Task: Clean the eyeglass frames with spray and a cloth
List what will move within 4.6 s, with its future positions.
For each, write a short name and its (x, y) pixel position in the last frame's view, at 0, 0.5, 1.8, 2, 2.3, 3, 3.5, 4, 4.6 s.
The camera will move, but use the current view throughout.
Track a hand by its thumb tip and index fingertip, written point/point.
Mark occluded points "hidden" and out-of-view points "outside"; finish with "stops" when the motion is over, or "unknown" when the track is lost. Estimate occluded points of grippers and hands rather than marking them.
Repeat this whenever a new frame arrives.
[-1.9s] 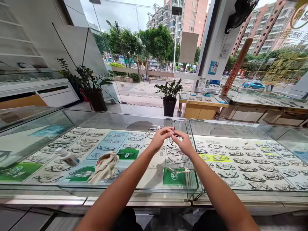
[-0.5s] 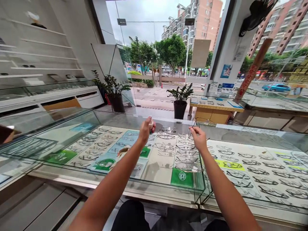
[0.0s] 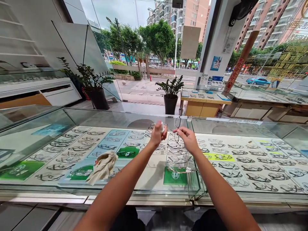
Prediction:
thin dark-rimmed eyeglasses: (178, 128) (171, 132) (178, 128) (179, 129) (180, 128) (180, 128) (183, 128) (181, 129) (180, 130)
small spray bottle with white cap: (162, 130) (162, 133) (161, 133) (145, 121) (132, 123) (130, 126) stops
beige cleaning cloth: (103, 167) (103, 167) (103, 167) (103, 167) (103, 167) (103, 167) (103, 167) (108, 164) (99, 176)
left hand: (159, 119)/(162, 134) (168, 125)/(163, 136) (166, 126)/(162, 137) (150, 117)/(150, 122) (136, 122)/(134, 122) (136, 125)/(129, 124) (125, 123)/(127, 116) (114, 162)/(105, 159) (107, 165)/(101, 171)
right hand: (177, 130)/(174, 133) (171, 136)/(168, 140) (179, 129)/(175, 132) (180, 129)/(176, 131) (180, 129)/(176, 131) (180, 129)/(176, 131) (183, 128)/(179, 129) (180, 130)/(177, 132) (179, 131)/(176, 133)

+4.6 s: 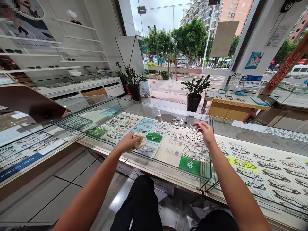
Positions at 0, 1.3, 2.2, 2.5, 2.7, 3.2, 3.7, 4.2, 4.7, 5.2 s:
thin dark-rimmed eyeglasses: (199, 123) (195, 122) stops
beige cleaning cloth: (139, 142) (191, 118) stops
left hand: (143, 138)/(139, 141) (191, 114)/(192, 116) (193, 118)/(194, 121) (193, 119)/(194, 119) (194, 119)/(192, 119) (191, 116)/(193, 115) (193, 118)/(190, 122) (193, 121)/(194, 120) stops
right hand: (198, 123)/(195, 125) (195, 124)/(193, 128) (193, 125)/(190, 128) (192, 125)/(189, 128) (192, 124)/(190, 128) (194, 123)/(191, 126) (192, 124)/(190, 128) stops

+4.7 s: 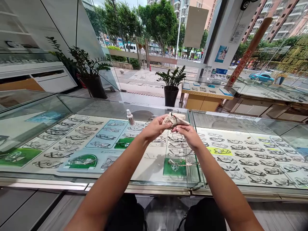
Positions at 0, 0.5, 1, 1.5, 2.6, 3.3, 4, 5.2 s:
thin dark-rimmed eyeglasses: (174, 124) (175, 124) (175, 124) (174, 125) (182, 120) (182, 121) (181, 121) (187, 119)
beige cleaning cloth: (174, 120) (174, 121) (173, 121) (173, 121) (179, 131) (177, 133) (176, 134) (168, 120)
left hand: (175, 124)/(177, 121) (175, 126)/(175, 122) (175, 126)/(177, 121) (173, 117)/(175, 121) (182, 127)/(184, 125) (179, 122)/(183, 124) (180, 123)/(182, 124) (164, 111)/(166, 117)
right hand: (176, 128)/(172, 132) (175, 129)/(173, 132) (176, 128)/(173, 131) (174, 129)/(171, 132) (182, 122)/(178, 123) (181, 123)/(177, 123) (180, 124)/(178, 122) (189, 119)/(187, 118)

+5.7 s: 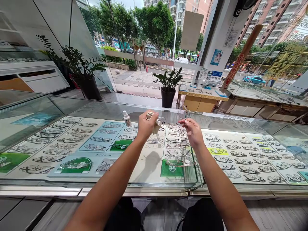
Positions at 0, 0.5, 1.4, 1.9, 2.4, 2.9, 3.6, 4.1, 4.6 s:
thin dark-rimmed eyeglasses: (185, 120) (177, 122) (173, 117) (174, 117) (173, 117) (174, 117) (173, 117) (173, 117) (176, 121)
beige cleaning cloth: (154, 121) (161, 122) (156, 120) (157, 121) (157, 121) (158, 122) (158, 122) (159, 121) (164, 124)
left hand: (160, 112)/(156, 119) (175, 130)/(170, 112) (169, 119)/(160, 110) (169, 120)/(160, 111) (169, 120)/(161, 111) (170, 120)/(161, 111) (171, 121)/(163, 112) (169, 120)/(162, 109) (174, 126)/(172, 113)
right hand: (185, 121)/(183, 121) (184, 124)/(180, 129) (188, 121)/(187, 117) (191, 118)/(188, 120) (190, 118)/(187, 120) (190, 118)/(189, 118) (190, 118)/(187, 117) (189, 118)/(186, 118) (181, 123)/(180, 125)

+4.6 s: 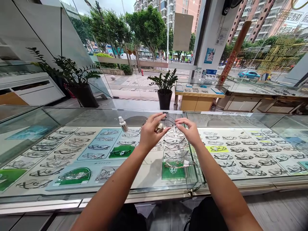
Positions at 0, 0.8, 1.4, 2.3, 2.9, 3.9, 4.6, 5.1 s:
thin dark-rimmed eyeglasses: (171, 123) (168, 88) (165, 84) (169, 86) (172, 93) (170, 116) (189, 124) (188, 127)
beige cleaning cloth: (159, 127) (136, 92) (134, 85) (140, 87) (151, 91) (96, 151) (77, 178) (84, 180)
left hand: (170, 128)/(166, 115) (160, 93)/(144, 80) (160, 89)/(143, 72) (165, 93)/(152, 73) (172, 102)/(166, 79) (109, 141)/(107, 135) (99, 144)/(95, 151) (94, 165)/(97, 160)
right hand: (176, 124)/(175, 126) (179, 103)/(188, 80) (183, 93)/(186, 81) (188, 92)/(189, 81) (178, 98)/(176, 100) (171, 115)/(171, 114) (191, 127)/(191, 125) (190, 128)/(190, 126)

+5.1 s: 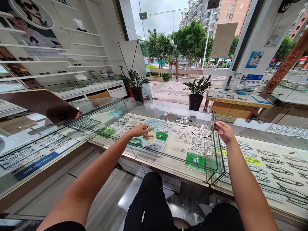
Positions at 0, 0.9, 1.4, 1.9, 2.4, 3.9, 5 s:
thin dark-rimmed eyeglasses: (215, 123) (212, 122) (212, 122) (212, 122) (209, 122) (188, 119) (189, 118)
beige cleaning cloth: (150, 135) (139, 115) (135, 111) (139, 104) hidden (127, 122) (127, 122)
left hand: (150, 132)/(150, 131) (136, 102)/(134, 103) (135, 102)/(131, 101) (131, 98)/(128, 99) unknown
right hand: (216, 124)/(216, 123) (215, 124)/(214, 124) (214, 124)/(214, 123) (214, 124)/(214, 123) (211, 125)/(211, 124) (222, 130)/(228, 139) (222, 132)/(229, 139)

